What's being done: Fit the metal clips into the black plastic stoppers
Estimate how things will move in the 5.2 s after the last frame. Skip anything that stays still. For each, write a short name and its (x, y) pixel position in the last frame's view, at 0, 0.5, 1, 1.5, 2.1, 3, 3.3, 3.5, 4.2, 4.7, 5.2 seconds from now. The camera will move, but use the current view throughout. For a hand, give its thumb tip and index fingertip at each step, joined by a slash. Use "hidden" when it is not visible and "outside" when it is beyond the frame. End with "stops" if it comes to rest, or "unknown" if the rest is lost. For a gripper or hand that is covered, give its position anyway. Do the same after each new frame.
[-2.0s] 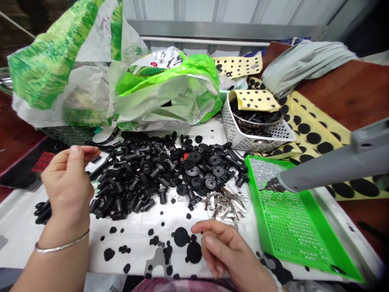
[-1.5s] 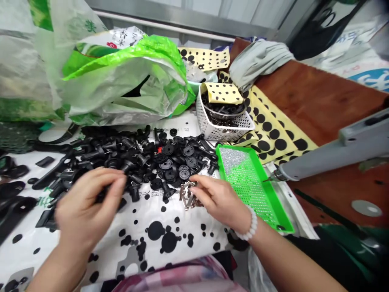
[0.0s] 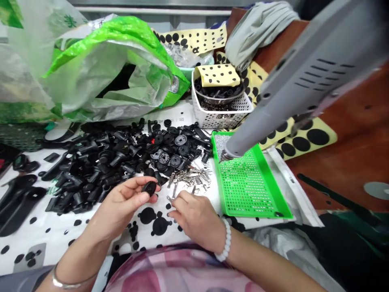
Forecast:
black plastic disc: (150, 188) (133, 200) (136, 204) (145, 208) (147, 210) (147, 217) (147, 211) (146, 207) (138, 202) (147, 208) (181, 193)
small metal clip: (170, 200) (175, 205) (144, 204) hidden hidden (153, 214) (152, 208) (151, 205) (144, 198) hidden hidden
left hand: (151, 194)/(154, 181) (129, 200)/(141, 190) (130, 201)/(145, 196) (151, 215)/(152, 199) (145, 218)/(152, 204) (147, 216)/(149, 231) (145, 208)/(153, 215) (145, 207)/(156, 208) (144, 200)/(147, 207) (150, 206)/(155, 219) (84, 205)/(85, 193)
right hand: (171, 211)/(175, 212) (180, 206)/(181, 212) (157, 205)/(150, 205) (149, 213)/(142, 214) (154, 215)/(140, 214) (139, 235)/(138, 203) (134, 232)/(140, 199) (131, 229)/(140, 198) (117, 222)/(129, 190) (150, 209)/(139, 206) (189, 197)/(184, 191)

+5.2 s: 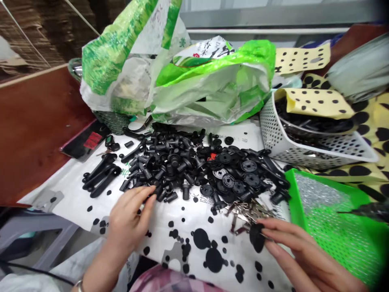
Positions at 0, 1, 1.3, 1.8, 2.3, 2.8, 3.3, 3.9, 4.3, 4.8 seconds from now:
black plastic disc: (257, 237) (227, 220) (215, 225) (229, 234) (230, 248) (227, 223) (231, 233) stops
small metal clip: hidden (238, 218) (223, 226) (227, 226) (232, 227) (236, 227) (241, 239) (241, 239) (240, 233) hidden
black plastic stopper tube: hidden (196, 214) (198, 217) (213, 224) (214, 240) (216, 224) (217, 230) (217, 234) (217, 232) (219, 231)
left hand: (153, 199)/(157, 189) (191, 217)/(194, 204) (196, 218)/(200, 207) (211, 226)/(217, 217) (216, 232)/(220, 246) (217, 225)/(219, 222) (222, 237)/(219, 225) (222, 239)/(220, 229) (221, 234)/(219, 225) (228, 237)/(221, 227)
right hand: (270, 248)/(266, 238) (239, 223)/(236, 215) (226, 230)/(219, 220) (233, 246)/(226, 211) (246, 253)/(223, 228) (229, 277)/(225, 209) (227, 258)/(227, 226) (229, 274)/(231, 223) (231, 276)/(229, 220) (234, 261)/(224, 213)

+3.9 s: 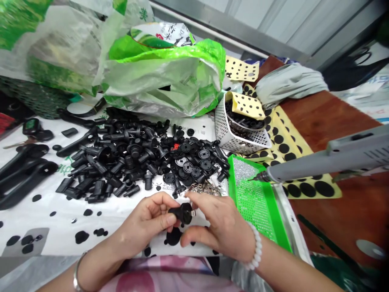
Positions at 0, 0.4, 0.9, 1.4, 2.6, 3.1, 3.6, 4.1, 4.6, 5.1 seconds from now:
black plastic disc: hidden hidden hidden hidden hidden hidden hidden hidden (187, 178) (191, 191)
small metal clip: hidden hidden hidden hidden hidden hidden (208, 205) (210, 206) (208, 206) (205, 194)
left hand: (179, 216)/(178, 209) (178, 213)/(177, 206) (183, 213)/(178, 208) (175, 221)/(181, 213) (153, 164)/(153, 148) (183, 181)/(185, 175) (190, 171)/(190, 159) (189, 171)/(193, 159) (186, 177)/(192, 166) (188, 192)/(194, 178)
right hand: (181, 242)/(187, 201) (182, 242)/(185, 200) (186, 230)/(181, 195) unknown

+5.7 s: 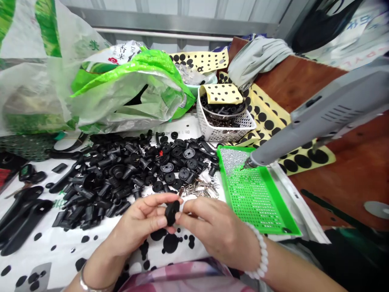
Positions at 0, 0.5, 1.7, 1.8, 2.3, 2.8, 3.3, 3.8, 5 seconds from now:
black plastic disc: (171, 213) (174, 213) (168, 209) (168, 207) (172, 211) (169, 218) (166, 215) (173, 210) (178, 217)
small metal clip: (181, 207) hidden (172, 208) (173, 206) (175, 210) (172, 216) (171, 214) (180, 207) (184, 213)
left hand: (168, 219)/(175, 194) (172, 222)/(177, 198) (163, 212)/(175, 206) (164, 213)/(175, 207) (165, 213)/(176, 210) (164, 218)/(175, 215) (163, 214)/(173, 216) (137, 207)/(140, 200) (123, 215)/(123, 208)
right hand: (189, 220)/(176, 219) (181, 214)/(177, 215) (167, 224)/(168, 204) (164, 235)/(168, 199) (165, 229)/(167, 204) (158, 238)/(163, 213) (168, 222)/(168, 206) (181, 212)/(175, 208) (187, 217)/(182, 216)

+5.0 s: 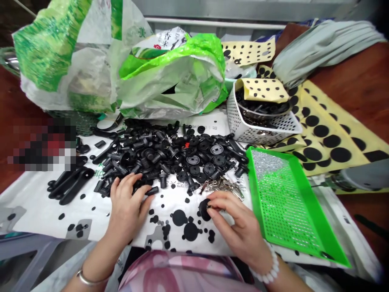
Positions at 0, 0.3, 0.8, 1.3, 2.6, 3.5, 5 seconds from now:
black plastic disc: (205, 209) (205, 210) (196, 211) (191, 215) (194, 210) (197, 211) (197, 206)
small metal clip: (211, 207) (210, 206) (204, 210) (199, 216) (200, 210) (202, 210) hidden
black plastic stopper tube: (152, 191) (168, 210) (180, 209) (183, 213) (185, 211) (188, 210) (187, 207)
left hand: (149, 195)/(149, 189) (165, 216)/(168, 206) (179, 210)/(183, 203) (182, 215)/(195, 204) (189, 216)/(193, 212) (190, 213)/(197, 206) (184, 208)/(192, 202)
right hand: (213, 211)/(209, 209) (214, 212)/(210, 209) (206, 214)/(200, 208) (203, 219)/(194, 212) (190, 236)/(192, 195) (190, 230)/(196, 200) (191, 211)/(193, 205)

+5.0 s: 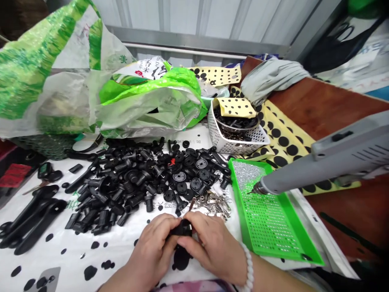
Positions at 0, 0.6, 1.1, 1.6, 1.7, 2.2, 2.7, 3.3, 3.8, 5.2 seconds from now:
black plastic disc: hidden hidden hidden hidden hidden (161, 223) (158, 218) (170, 217) (176, 224) (181, 233)
small metal clip: hidden hidden hidden (204, 213) (205, 215) (202, 223) (179, 224) (178, 218) hidden (186, 231)
left hand: (174, 232)/(181, 225) (132, 170)/(122, 146) (175, 187)/(178, 177) (183, 176)/(183, 171) (184, 178)/(183, 170) (166, 225)/(164, 212) (169, 215)/(168, 207) (168, 209)/(178, 205) (174, 212)/(182, 213) (180, 233)/(183, 250)
right hand: (180, 236)/(182, 228) (210, 212)/(206, 203) (193, 208)/(192, 211) (208, 214)/(201, 198) (208, 214)/(201, 203) (208, 224)/(205, 223) (190, 226)/(182, 224) (189, 222)/(181, 223) (183, 226)/(176, 230) (183, 246)/(175, 223)

